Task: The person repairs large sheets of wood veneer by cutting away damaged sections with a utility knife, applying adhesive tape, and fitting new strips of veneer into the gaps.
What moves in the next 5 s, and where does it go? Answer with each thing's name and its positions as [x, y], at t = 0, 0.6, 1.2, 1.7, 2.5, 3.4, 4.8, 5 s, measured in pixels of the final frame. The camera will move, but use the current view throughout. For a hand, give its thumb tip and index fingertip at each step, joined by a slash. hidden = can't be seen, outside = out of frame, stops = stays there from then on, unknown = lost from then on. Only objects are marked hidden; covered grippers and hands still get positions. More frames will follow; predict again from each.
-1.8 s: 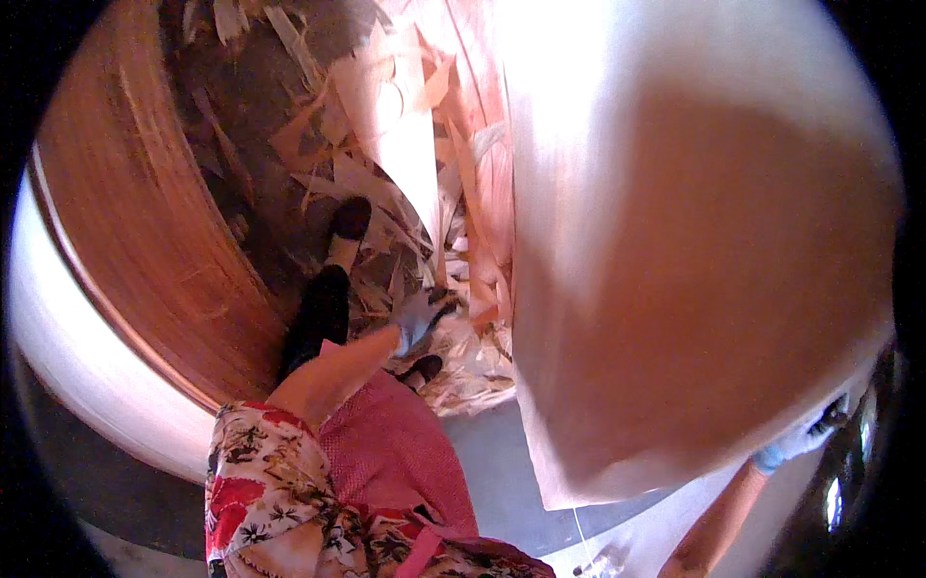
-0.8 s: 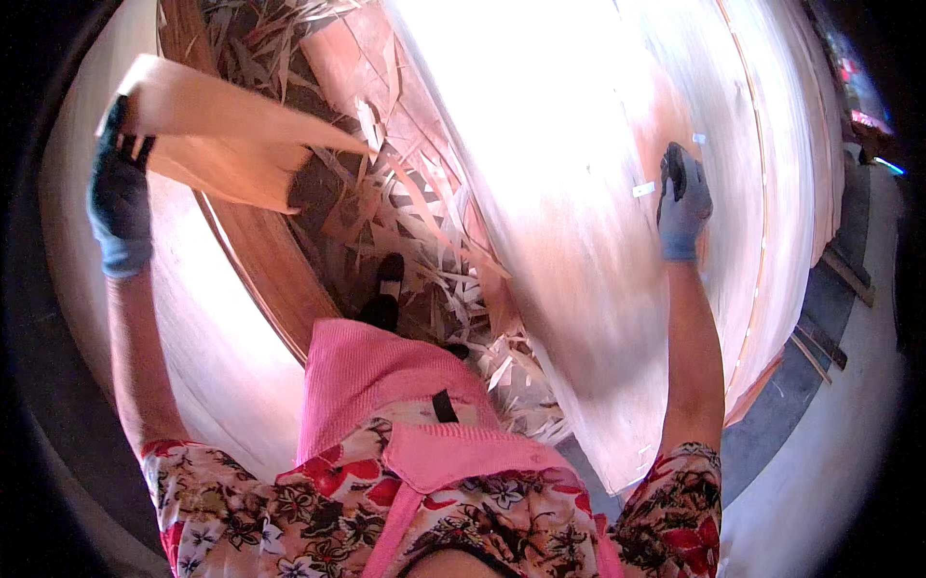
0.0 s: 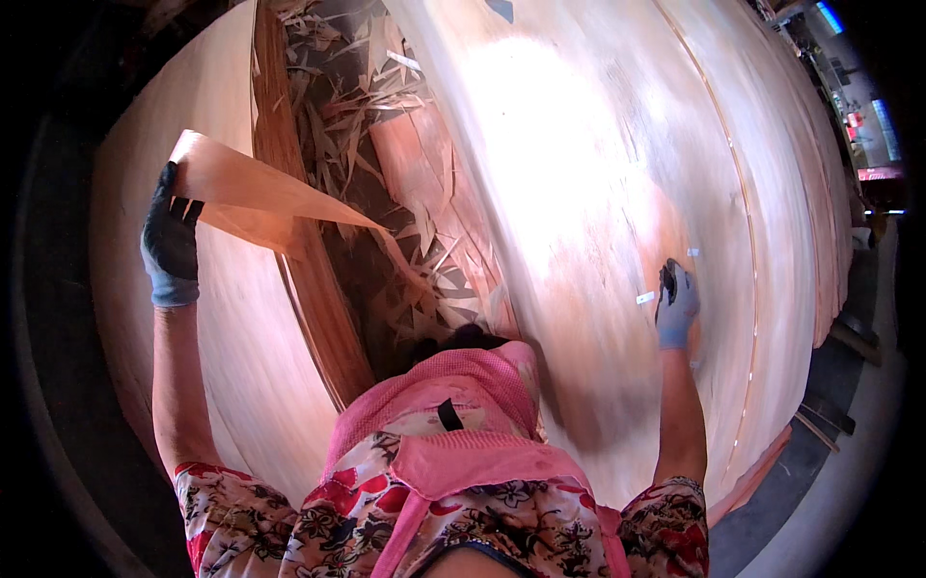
long tapered veneer strip with a thin tail: [260, 192] [279, 155] [294, 129] [332, 118] outside outside stops
small utility knife: [666, 282] [665, 300] [667, 251] [601, 65] [570, 51] [588, 39] hidden hidden
left hand: [157, 201]/[172, 166] [229, 90]/[238, 76] [301, 18]/[301, 18] [302, 18]/[306, 20] outside [333, 125]/[341, 114] [404, 62]/[394, 65] [392, 54]/[385, 54]
right hand: [667, 277]/[672, 262] [662, 293]/[668, 277] [663, 242]/[662, 234] [597, 55]/[602, 45] [569, 50]/[578, 40] [584, 53]/[580, 31] outside outside

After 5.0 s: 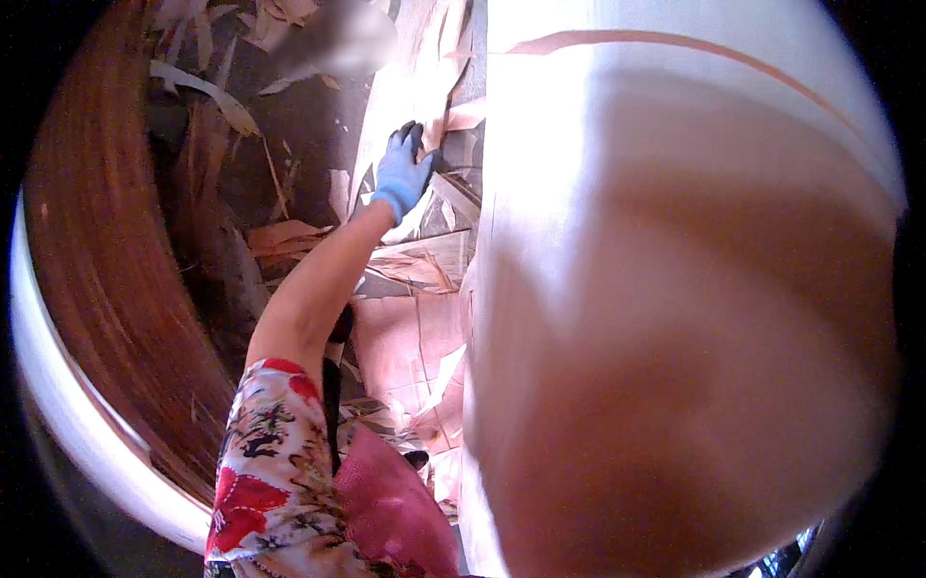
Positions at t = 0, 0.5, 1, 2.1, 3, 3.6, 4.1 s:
wide pale veneer piece with a notched end: [412, 75] [400, 102] [395, 100] outside [688, 577] outside outside
left hand: [437, 153]/[420, 126] [444, 154]/[435, 139] [425, 180]/[403, 146] outside outside outside outside
right hand: [749, 529]/[781, 492] [748, 526]/[783, 486] [746, 525]/[784, 486] outside [701, 574]/[722, 554] outside outside/[579, 576]

